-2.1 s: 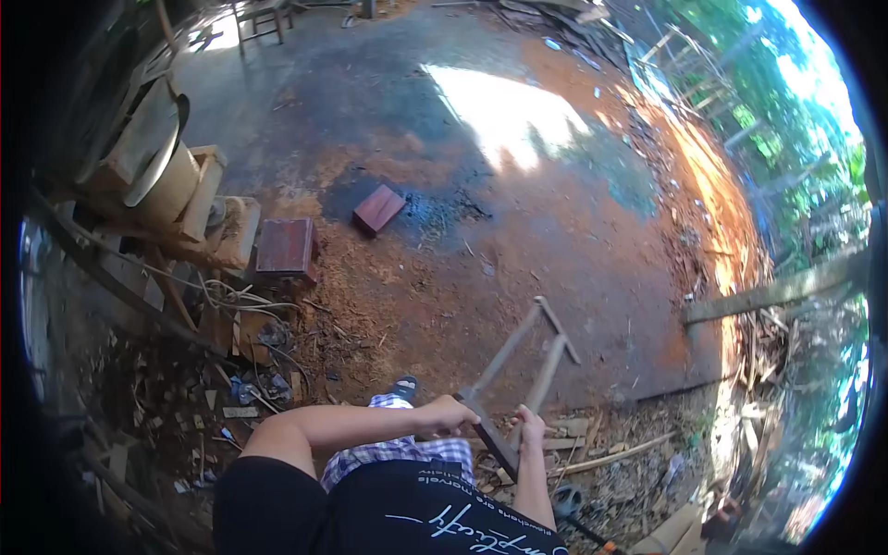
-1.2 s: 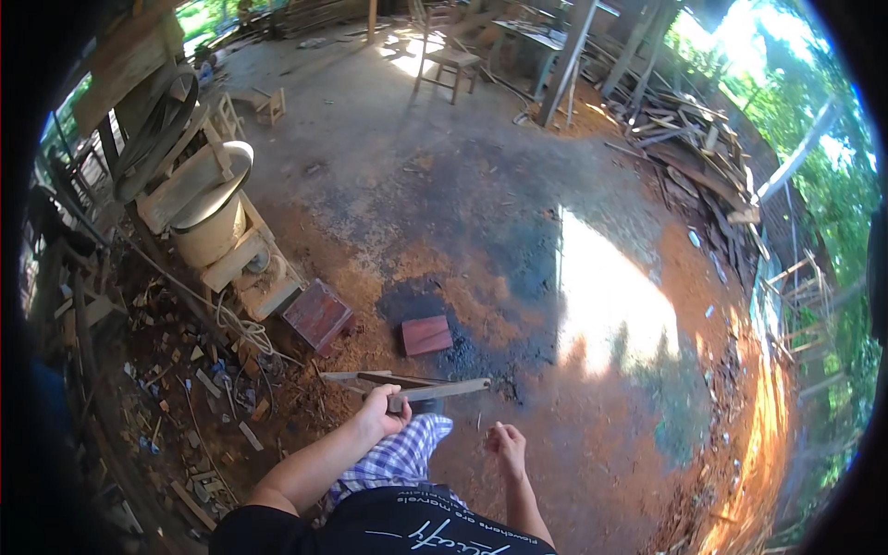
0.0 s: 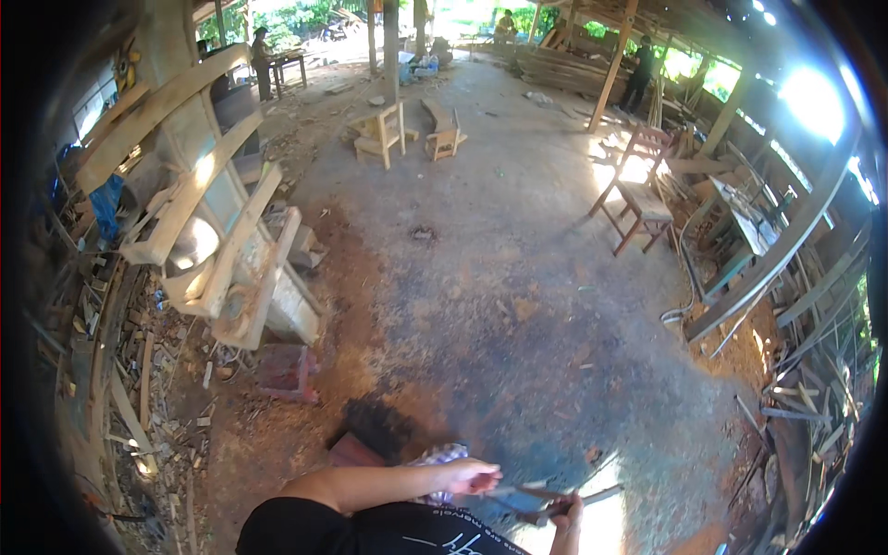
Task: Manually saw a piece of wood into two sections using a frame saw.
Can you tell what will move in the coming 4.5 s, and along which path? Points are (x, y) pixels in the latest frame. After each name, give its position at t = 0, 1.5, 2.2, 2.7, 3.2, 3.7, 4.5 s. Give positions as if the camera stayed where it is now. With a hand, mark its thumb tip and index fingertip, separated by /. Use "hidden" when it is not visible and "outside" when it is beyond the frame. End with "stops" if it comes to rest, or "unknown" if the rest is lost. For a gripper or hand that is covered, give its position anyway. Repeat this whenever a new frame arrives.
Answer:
wooden frame saw: (548, 502) (684, 288) (682, 273) (681, 267) (669, 248) (670, 243) (687, 256)
flat wooden plank: hidden (659, 205) (659, 205) (659, 205) (657, 202) (656, 190) (642, 218)
left hand: (497, 468)/(499, 476) (617, 249)/(617, 254) (621, 232)/(619, 236) (650, 187)/(646, 194) (652, 189)/(650, 193) (650, 182)/(648, 187) (616, 216)/(610, 230)
right hand: (579, 489)/(571, 496) (671, 289)/(674, 295) (683, 273)/(684, 278) (684, 268)/(687, 274) (678, 247)/(681, 251) (678, 245)/(680, 248) (694, 256)/(697, 260)

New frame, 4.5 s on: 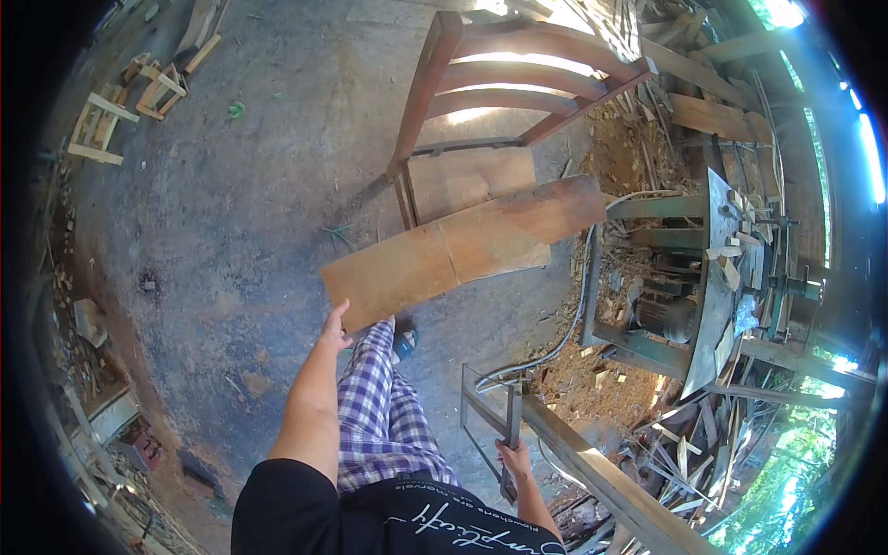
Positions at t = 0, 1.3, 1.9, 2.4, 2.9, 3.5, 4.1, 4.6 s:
wooden frame saw: (490, 423) (654, 447) (649, 282) (563, 232) (576, 237) (580, 249) (590, 261) (598, 259)
flat wooden plank: (465, 247) (530, 280) (530, 280) (530, 280) (376, 240) (356, 225) (393, 206) (417, 226)
left hand: (347, 298)/(346, 308) (393, 175)/(411, 166) unknown
right hand: (495, 442)/(501, 445) (661, 520)/(660, 525) (729, 357)/(755, 332) (674, 265)/(690, 252) (696, 290)/(710, 249) (703, 305)/(725, 294) (699, 314)/(721, 295) (710, 310)/(734, 283)

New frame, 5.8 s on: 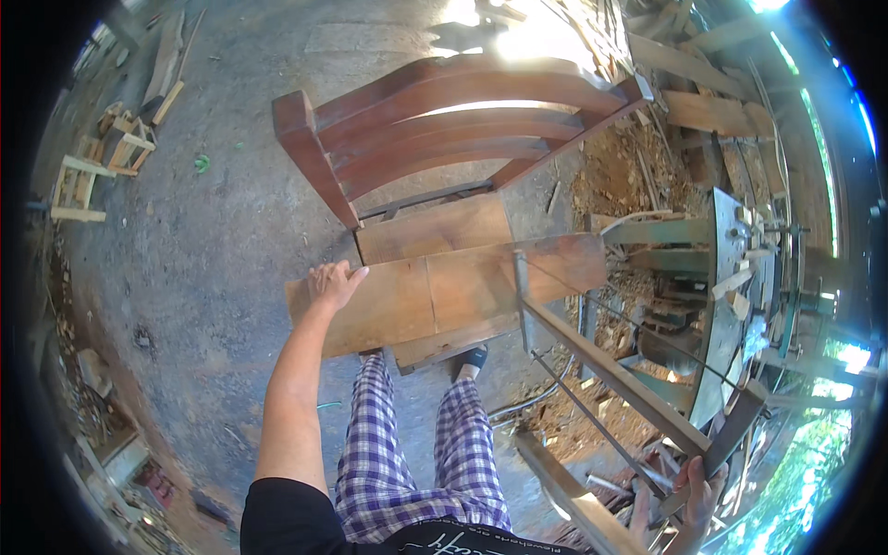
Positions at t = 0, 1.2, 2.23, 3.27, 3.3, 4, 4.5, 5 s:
wooden frame saw: (613, 375) (622, 394) (591, 383) (641, 366) (642, 358) (609, 243) (582, 243) (578, 265)
flat wooden plank: (451, 290) (578, 262) (586, 262) (575, 264) (576, 265) (556, 250) (549, 256) (549, 256)
left hand: (366, 273)/(346, 279) (476, 218)/(452, 221) (489, 309)/(504, 273) (471, 275)/(484, 247) (472, 277)/(484, 248) (486, 285)/(505, 241) (505, 279)/(501, 236) (524, 240)/(521, 217)
right hand: (706, 453)/(699, 465) (659, 497)/(650, 504) (609, 484)/(600, 485) (641, 493)/(628, 491) (641, 485)/(630, 486) (620, 321)/(615, 330) (585, 311)/(587, 317) (564, 345)/(564, 351)

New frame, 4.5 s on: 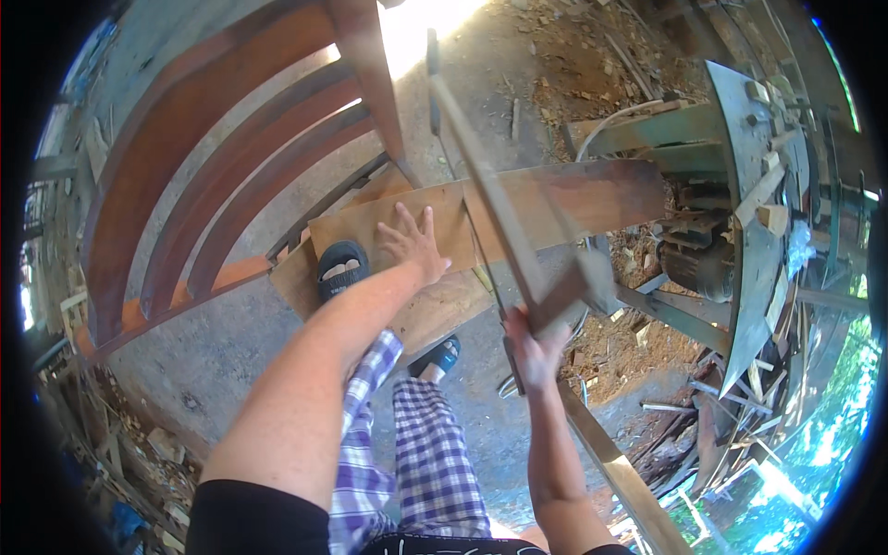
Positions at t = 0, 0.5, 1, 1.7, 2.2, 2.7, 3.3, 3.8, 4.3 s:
wooden frame saw: (497, 208) (512, 232) (512, 208) (514, 226) (509, 223) (526, 250) (517, 246) (520, 234) (523, 244)
left hand: (445, 259)/(424, 211) (452, 207)/(436, 181) (455, 209)/(440, 182) (455, 207)/(439, 182) (454, 206)/(438, 180) (450, 202)/(434, 177) (458, 214)/(445, 187) stops
right hand: (521, 308)/(526, 315) (510, 348)/(514, 355) (527, 319)/(527, 330) (525, 360)/(527, 373) (505, 335)/(511, 338) (533, 387)/(533, 397) (518, 370)/(521, 376) (524, 366)/(525, 373) (527, 384)/(531, 387)

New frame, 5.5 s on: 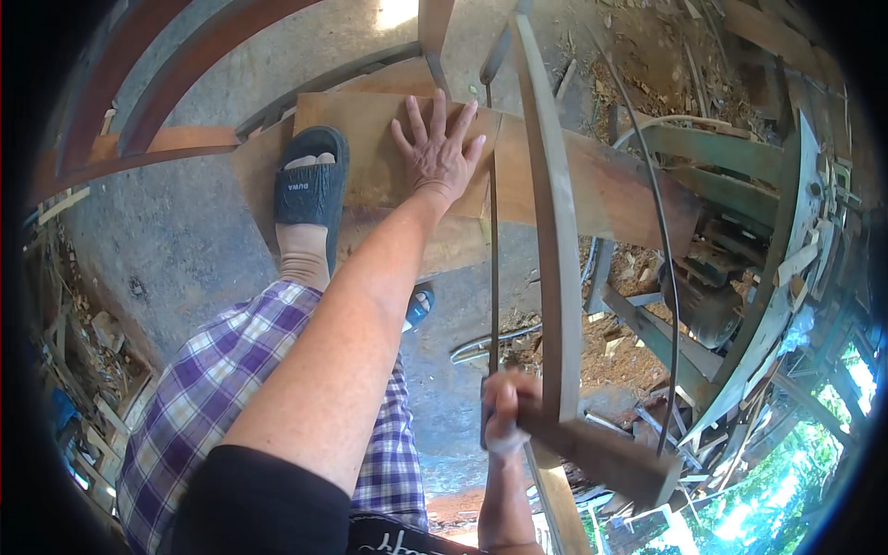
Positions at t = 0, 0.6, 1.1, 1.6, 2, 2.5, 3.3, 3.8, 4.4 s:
wooden frame saw: (555, 215) (548, 216) (523, 170) (526, 133) (547, 118) (561, 129) (526, 82) (543, 111) (544, 121)
left hand: (481, 138)/(475, 102) (481, 133)/(474, 98) (472, 204)/(475, 152) (477, 153)/(470, 108) (475, 111)/(461, 75) (472, 117)/(463, 79) (479, 122)/(467, 82) unknown
right hand: (504, 379)/(503, 383) (495, 358)/(494, 365) (489, 279)/(492, 292) (501, 222)/(504, 241) (510, 241)/(512, 258) (537, 268)/(538, 277) (509, 168)/(511, 193) (524, 224)/(527, 237) (523, 227)/(528, 239)

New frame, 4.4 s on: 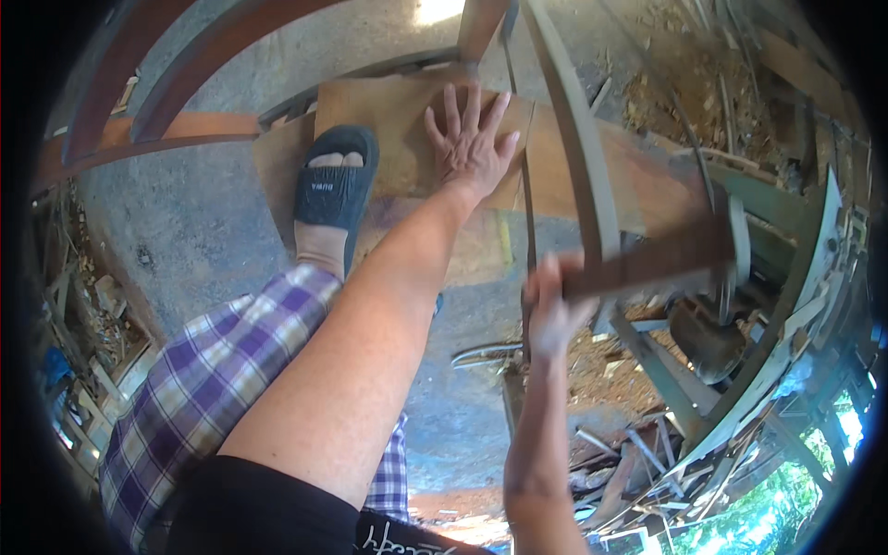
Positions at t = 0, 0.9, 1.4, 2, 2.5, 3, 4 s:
wooden frame saw: (583, 153) (588, 234) (592, 221) (586, 231) (571, 196) (578, 168) (558, 154)
right hand: (547, 259)/(551, 271) (538, 418)/(535, 415) (531, 375)/(532, 376) (517, 394)/(516, 396) (511, 330)/(510, 338) (533, 280)/(531, 294) (527, 256)/(533, 270)

